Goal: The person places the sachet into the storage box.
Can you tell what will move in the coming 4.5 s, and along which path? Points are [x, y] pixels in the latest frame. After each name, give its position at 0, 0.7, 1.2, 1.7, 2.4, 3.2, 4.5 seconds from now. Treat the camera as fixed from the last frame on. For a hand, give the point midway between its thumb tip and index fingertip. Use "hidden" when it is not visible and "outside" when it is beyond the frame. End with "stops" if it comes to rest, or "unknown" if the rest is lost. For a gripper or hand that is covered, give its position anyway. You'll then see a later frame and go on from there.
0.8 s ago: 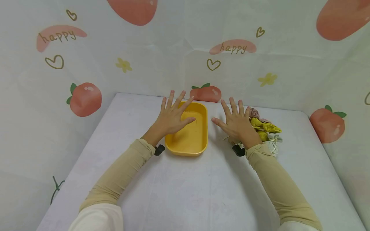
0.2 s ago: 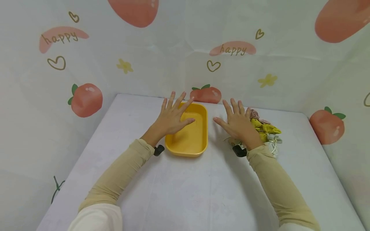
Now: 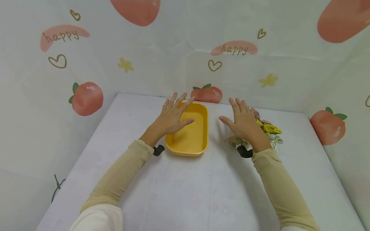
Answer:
brown sachet with white flower: [234, 141] [234, 141] [234, 141] [239, 140] [239, 139] [229, 119] [196, 110]
left hand: [192, 108] [182, 107] [177, 110] [174, 114] [172, 120] stops
right hand: [225, 107] [241, 119] [242, 133] [246, 143] [248, 141] [237, 120] [200, 107]

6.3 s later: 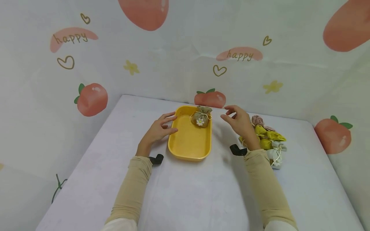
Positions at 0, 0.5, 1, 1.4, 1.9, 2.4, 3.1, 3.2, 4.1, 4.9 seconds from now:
yellow sachet with white flower: [258, 133] [258, 133] [258, 133] [254, 137] [251, 139] [253, 137] [248, 129] [246, 128] [217, 119] [191, 112]
right hand: [222, 111] [245, 115] [258, 124] [259, 131] [255, 137] [257, 133] [254, 122] [251, 121] [222, 112] [193, 104]

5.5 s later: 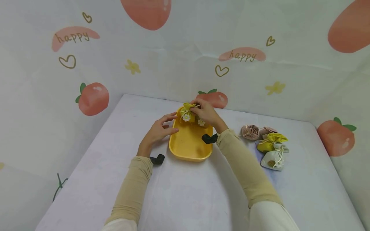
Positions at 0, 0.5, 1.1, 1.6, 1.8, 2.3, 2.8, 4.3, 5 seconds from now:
pink drawstring sachet: [250, 132] [250, 132] [250, 132] [250, 132] [250, 132] [250, 132] [250, 132] [244, 135] [227, 127]
right hand: [187, 107] [186, 108] [190, 107] [212, 107] [220, 111] [242, 117] [251, 123] [246, 130] [231, 123]

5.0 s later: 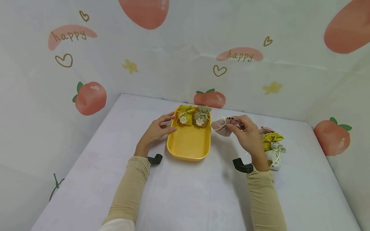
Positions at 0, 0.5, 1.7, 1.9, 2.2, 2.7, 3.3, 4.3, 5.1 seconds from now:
pink drawstring sachet: [224, 126] [209, 125] [199, 129] [200, 129] [199, 129] [198, 130] [198, 130] [191, 131] [183, 127]
right hand: [229, 123] [213, 119] [201, 122] [201, 122] [200, 123] [200, 125] [201, 126] [198, 124] [188, 117]

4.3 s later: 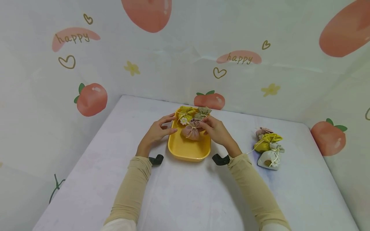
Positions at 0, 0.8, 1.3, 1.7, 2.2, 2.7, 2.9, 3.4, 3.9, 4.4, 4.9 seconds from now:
pink drawstring sachet: [192, 131] [184, 128] stops
right hand: [198, 124] [189, 118] [186, 121] [186, 122] [185, 123] [201, 116] [212, 115] [242, 122] [265, 128] [275, 132] [274, 139]

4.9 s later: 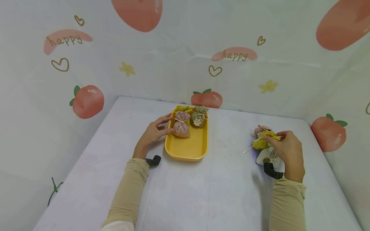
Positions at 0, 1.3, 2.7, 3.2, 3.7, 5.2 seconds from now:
yellow drawstring sachet: [263, 141] [253, 133] [197, 125] [194, 127] [195, 130] [197, 130]
right hand: [272, 137] [263, 126] [201, 116] [197, 119] [198, 123] [234, 125]

